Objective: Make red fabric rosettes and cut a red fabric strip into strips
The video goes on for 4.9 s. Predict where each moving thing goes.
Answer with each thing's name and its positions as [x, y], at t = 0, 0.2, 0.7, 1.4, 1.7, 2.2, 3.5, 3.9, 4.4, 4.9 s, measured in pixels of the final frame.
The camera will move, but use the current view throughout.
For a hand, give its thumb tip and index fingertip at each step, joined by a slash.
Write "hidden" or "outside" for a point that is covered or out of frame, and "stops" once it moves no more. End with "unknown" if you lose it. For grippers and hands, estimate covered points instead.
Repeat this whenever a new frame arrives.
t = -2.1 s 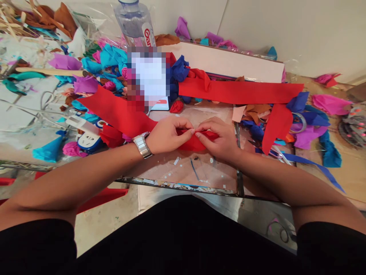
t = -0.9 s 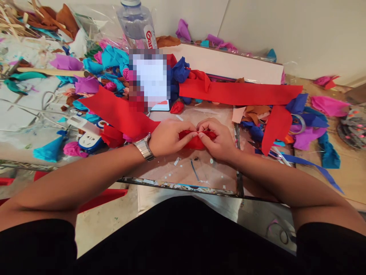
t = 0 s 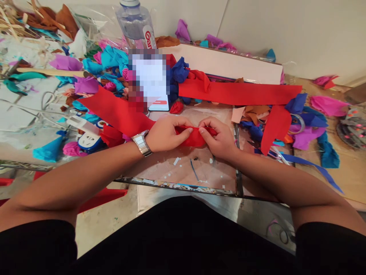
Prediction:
right hand: [200, 128]/[200, 132] [198, 131]/[199, 132] [197, 132]/[195, 130] [197, 133]/[192, 133] [197, 134]/[191, 134] [198, 133]/[192, 132] [199, 130]/[195, 129] [198, 131]/[194, 131] stops

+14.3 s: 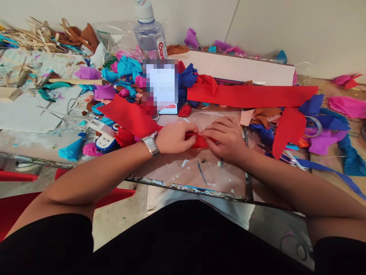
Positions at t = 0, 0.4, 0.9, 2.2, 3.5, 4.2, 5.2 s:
red fabric strip: [200, 142] [199, 142] [198, 139] [198, 132] [199, 136] [201, 137] [200, 141]
left hand: [195, 138]/[196, 139] [197, 135]/[196, 139] [191, 134]/[193, 136] [184, 123]/[190, 123] [189, 128]/[193, 129] [197, 132]/[192, 135] [199, 133]/[198, 136]
right hand: [205, 135]/[199, 136] [206, 137]/[197, 137] [207, 134]/[200, 133] [211, 125]/[207, 125] [207, 130]/[202, 131] [207, 132]/[201, 129] [203, 135]/[203, 133]

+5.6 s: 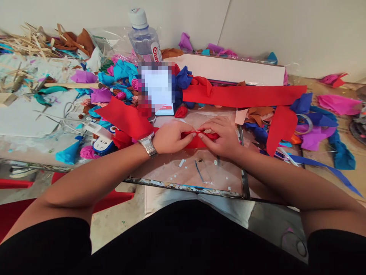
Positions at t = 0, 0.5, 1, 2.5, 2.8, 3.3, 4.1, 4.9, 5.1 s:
left hand: [196, 135]/[191, 141] [188, 134]/[195, 134] [188, 135]/[193, 134] [196, 134]/[196, 135] stops

